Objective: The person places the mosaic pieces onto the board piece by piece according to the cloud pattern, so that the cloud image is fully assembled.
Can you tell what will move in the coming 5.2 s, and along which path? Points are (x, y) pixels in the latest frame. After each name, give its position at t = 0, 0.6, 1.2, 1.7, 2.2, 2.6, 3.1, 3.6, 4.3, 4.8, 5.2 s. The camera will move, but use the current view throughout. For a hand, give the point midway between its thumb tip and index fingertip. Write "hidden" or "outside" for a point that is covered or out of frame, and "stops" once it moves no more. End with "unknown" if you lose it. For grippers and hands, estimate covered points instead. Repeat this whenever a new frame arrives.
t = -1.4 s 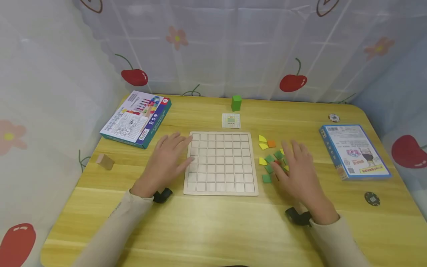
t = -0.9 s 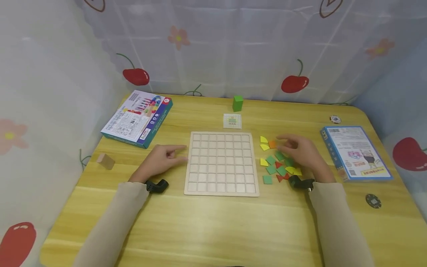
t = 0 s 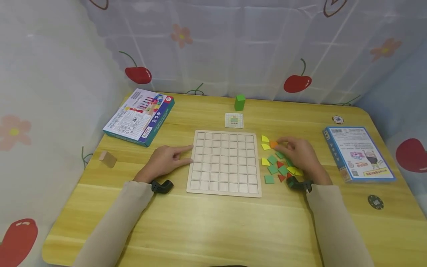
orange square tile: (274, 144) (257, 142) (228, 141) (228, 144) stops
yellow quarter-circle tile: (265, 139) (265, 139) (265, 139) (265, 139) (265, 139) (265, 139) (264, 138) (263, 138) (261, 137) (257, 137) (239, 144)
right hand: (277, 145) (260, 144) (231, 143) (231, 144) (236, 135) (265, 131) (267, 137) (266, 138) (263, 138) (259, 137) (241, 145)

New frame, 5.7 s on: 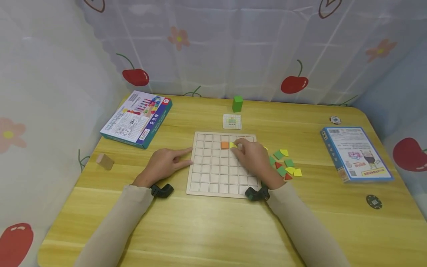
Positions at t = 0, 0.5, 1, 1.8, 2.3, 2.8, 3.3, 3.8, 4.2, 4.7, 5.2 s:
yellow quarter-circle tile: (285, 152) (285, 152) (285, 152) (285, 152) (285, 149) (288, 147) (289, 147) (269, 148) (245, 153) (242, 153) (241, 154)
right hand: (235, 146) (236, 145) (249, 139) (289, 150) (290, 149) (288, 147) (290, 147) (269, 149) (245, 154) stops

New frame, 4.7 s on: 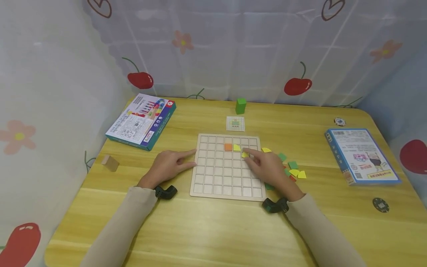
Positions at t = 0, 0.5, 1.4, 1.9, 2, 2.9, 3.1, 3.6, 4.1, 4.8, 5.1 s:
yellow quarter-circle tile: (302, 174) (302, 174) (302, 174) (302, 174) (302, 174) (309, 175) (309, 176) (312, 179) (300, 175) (254, 167) (247, 164)
right hand: (246, 154) (247, 154) (264, 154) (301, 166) (305, 171) (309, 178) (307, 175) (312, 178) (299, 176) (254, 170) (247, 165)

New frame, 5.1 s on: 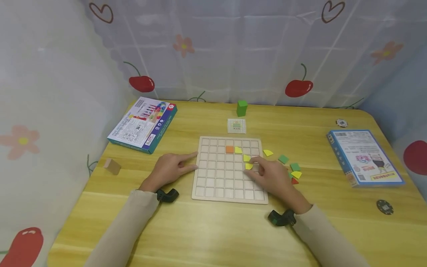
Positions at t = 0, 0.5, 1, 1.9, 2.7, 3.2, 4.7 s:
yellow quarter-circle tile: (268, 153) (268, 153) (268, 153) (267, 153) (242, 146) (222, 149) (222, 149)
right hand: (249, 167) (250, 167) (253, 163) (271, 154) (245, 147) (226, 148) (268, 166)

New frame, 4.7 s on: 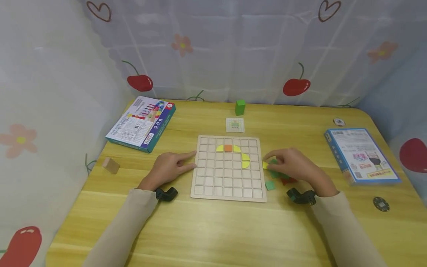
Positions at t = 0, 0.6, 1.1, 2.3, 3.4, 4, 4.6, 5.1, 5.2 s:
yellow quarter-circle tile: (266, 165) (268, 156) (269, 156) (266, 152) (215, 159) (215, 157) (212, 156) stops
right hand: (267, 165) (269, 158) (270, 158) (267, 154) (219, 158) (218, 159) (215, 154) stops

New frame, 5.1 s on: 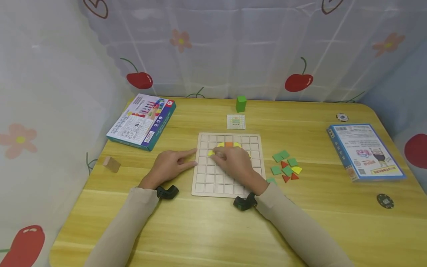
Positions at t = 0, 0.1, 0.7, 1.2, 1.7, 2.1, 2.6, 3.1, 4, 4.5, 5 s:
yellow quarter-circle tile: (297, 170) (297, 170) (297, 170) (297, 170) (296, 169) (296, 169) (302, 168) (304, 167) (239, 167) (211, 161) (211, 159)
right hand: (214, 153) (215, 153) (217, 152) (249, 141) (290, 159) (299, 169) (307, 165) (307, 168) (241, 168) (214, 162) (214, 161)

